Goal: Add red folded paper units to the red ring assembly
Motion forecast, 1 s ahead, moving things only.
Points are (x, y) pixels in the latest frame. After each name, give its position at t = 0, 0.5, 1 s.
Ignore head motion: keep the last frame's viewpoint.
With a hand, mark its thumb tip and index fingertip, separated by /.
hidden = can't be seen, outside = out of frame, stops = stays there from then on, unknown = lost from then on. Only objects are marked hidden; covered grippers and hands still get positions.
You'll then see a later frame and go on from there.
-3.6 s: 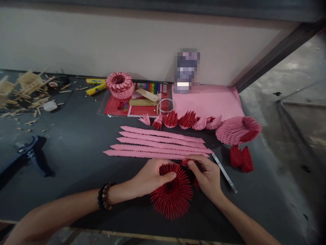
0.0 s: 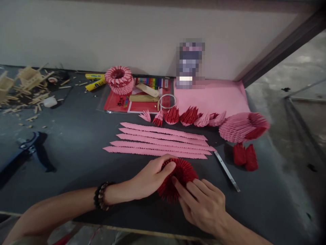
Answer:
right hand: (182, 190)/(172, 179) (183, 186)/(174, 175) (183, 184)/(174, 172)

